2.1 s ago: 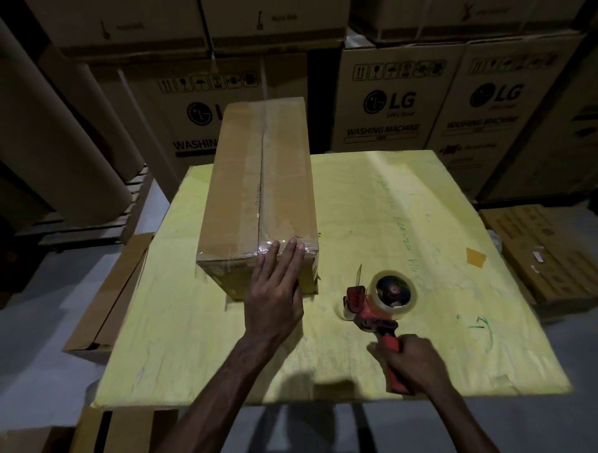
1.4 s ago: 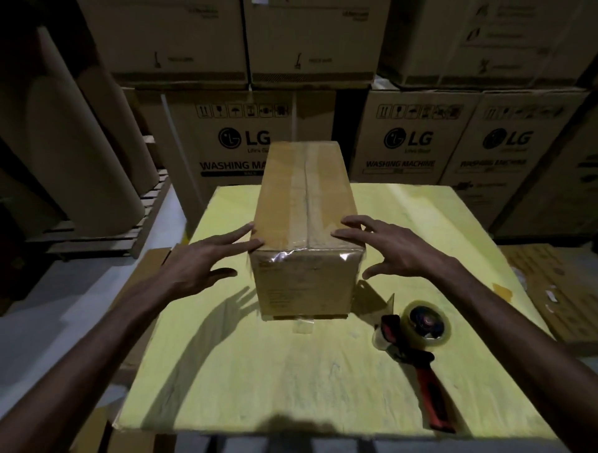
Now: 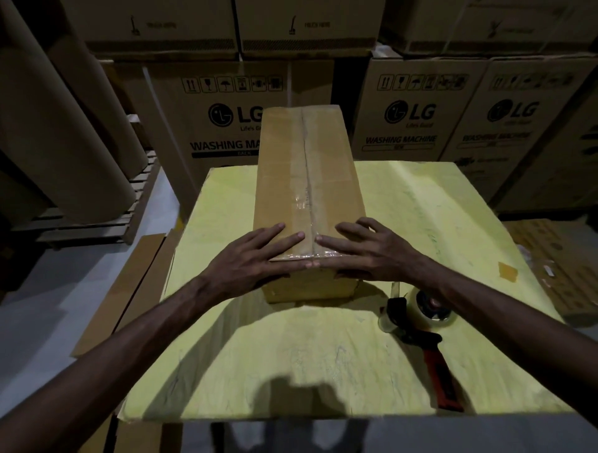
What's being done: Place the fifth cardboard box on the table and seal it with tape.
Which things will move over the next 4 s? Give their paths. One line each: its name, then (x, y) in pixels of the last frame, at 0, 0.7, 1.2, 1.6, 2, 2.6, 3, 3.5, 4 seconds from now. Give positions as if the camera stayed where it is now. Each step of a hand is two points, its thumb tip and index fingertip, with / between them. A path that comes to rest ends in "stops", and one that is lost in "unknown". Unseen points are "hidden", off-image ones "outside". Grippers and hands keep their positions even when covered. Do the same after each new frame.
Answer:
taped brown cardboard box: (307, 201) (311, 204) (310, 204) (307, 203) (309, 202) (304, 203) (311, 170) outside outside
left hand: (284, 270)/(306, 255) (313, 259)/(297, 248) (301, 266)/(291, 251) (267, 266)/(272, 241) (279, 239)/(270, 212) (281, 222)/(281, 224) (286, 208)/(284, 202) outside/(554, 156) outside
right hand: (337, 269)/(317, 253) (323, 261)/(340, 250) (343, 264)/(336, 231) (351, 262)/(344, 230) (351, 215)/(356, 201) (327, 234)/(338, 234) (350, 218)/(353, 216) outside outside

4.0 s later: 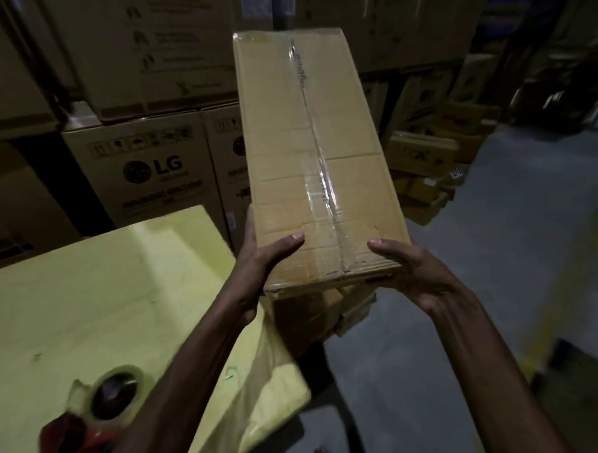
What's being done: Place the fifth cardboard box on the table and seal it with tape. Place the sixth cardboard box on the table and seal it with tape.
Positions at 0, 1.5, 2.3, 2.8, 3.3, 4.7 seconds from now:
taped brown cardboard box: (318, 168) hidden hidden hidden (289, 224) hidden

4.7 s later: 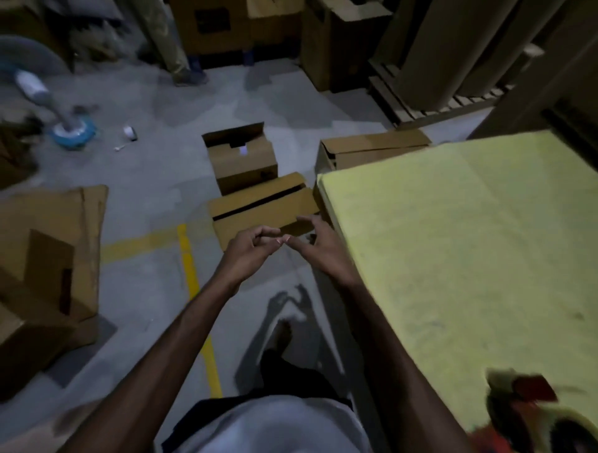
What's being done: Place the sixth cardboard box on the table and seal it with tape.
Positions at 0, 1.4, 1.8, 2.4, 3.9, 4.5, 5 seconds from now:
plain brown cardboard box: (374, 149) (381, 146) (385, 112) (394, 39) outside outside outside
left hand: (286, 234)/(283, 231) (350, 147)/(342, 137) unknown
right hand: (283, 236)/(297, 217) (360, 165)/(367, 189) unknown

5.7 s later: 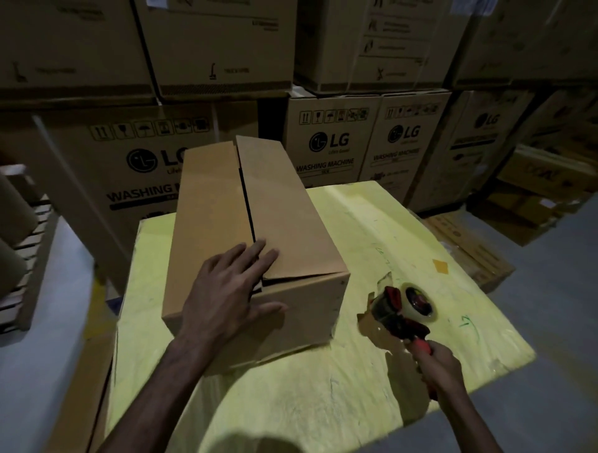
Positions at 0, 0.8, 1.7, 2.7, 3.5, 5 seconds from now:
red and black tape dispenser: (405, 316) (331, 250) (298, 238) (273, 200) (260, 204) (109, 198)
plain brown cardboard box: (252, 250) (229, 244) (229, 244) (248, 259) (242, 294) (205, 279)
left hand: (288, 303)/(272, 249) (268, 262)/(288, 271) (239, 247)/(221, 208) (232, 249)/(209, 239) (239, 267)/(209, 273) (120, 203)/(112, 193)
right hand: (407, 343)/(412, 360) (380, 286)/(388, 262) (326, 288)/(357, 261) (285, 236)/(296, 239) (303, 244)/(299, 230) (163, 232)/(177, 213)

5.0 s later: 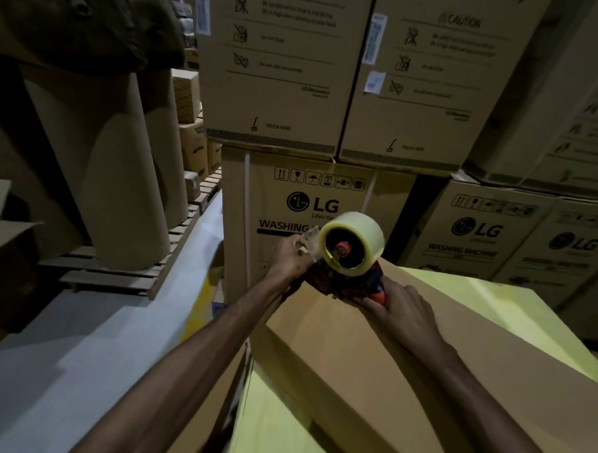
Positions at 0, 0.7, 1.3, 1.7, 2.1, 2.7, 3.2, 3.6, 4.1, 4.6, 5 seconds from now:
red and black tape dispenser: (348, 262) (346, 259) (345, 261) (345, 262) (344, 264) (340, 262) (377, 290) (398, 304) (398, 303) (482, 356) (485, 357)
plain brown cardboard box: (392, 364) (392, 364) (392, 364) (392, 364) (392, 364) (412, 384) (410, 379) (423, 388) (424, 391) (431, 396) (422, 397)
left hand: (321, 254)/(313, 242) (276, 239)/(271, 222) (278, 249)/(271, 236) (285, 272)/(285, 267) (278, 258)/(287, 254) (304, 257)/(290, 273) (304, 253)/(288, 268) (318, 263)/(299, 249) (363, 330)/(363, 307) (374, 342)/(369, 298) outside/(442, 350)
right hand: (357, 297)/(367, 280) (360, 297)/(369, 278) (358, 300)/(369, 278) (359, 300)/(368, 282) (359, 300)/(368, 283) (357, 299)/(370, 281) (400, 329)/(413, 312) (426, 347)/(435, 323) (429, 344)/(437, 324) (525, 412)/(526, 380) (530, 411)/(535, 385)

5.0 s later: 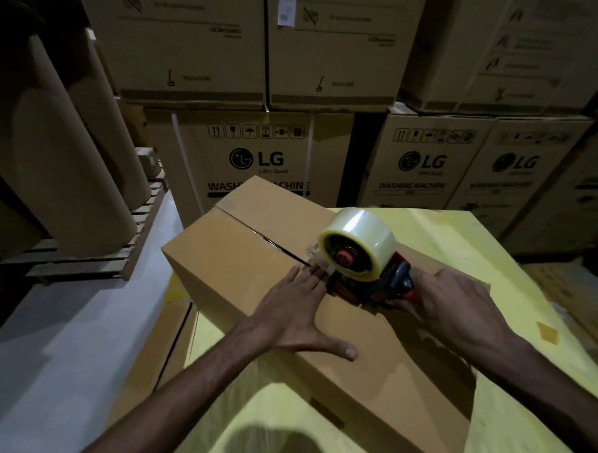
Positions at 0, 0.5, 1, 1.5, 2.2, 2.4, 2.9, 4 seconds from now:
red and black tape dispenser: (362, 262) (398, 284) (432, 297) (438, 301) (514, 337) (523, 340) (474, 331) (492, 422)
plain brown cardboard box: (322, 308) (318, 306) (319, 299) (313, 293) (308, 278) (306, 276) (312, 250) (323, 259)
left hand: (353, 354)/(335, 265) (350, 344)/(333, 263) (389, 379)/(374, 280) (441, 412)/(401, 296) outside/(457, 317) (512, 435)/(461, 324) (430, 400)/(427, 313) (425, 406)/(448, 341)
right hand: (392, 298)/(402, 277) (429, 323)/(439, 302) (471, 345)/(490, 325) (482, 344)/(500, 331) (571, 399)/(593, 392) (583, 394)/(595, 394) (516, 399)/(542, 396) outside

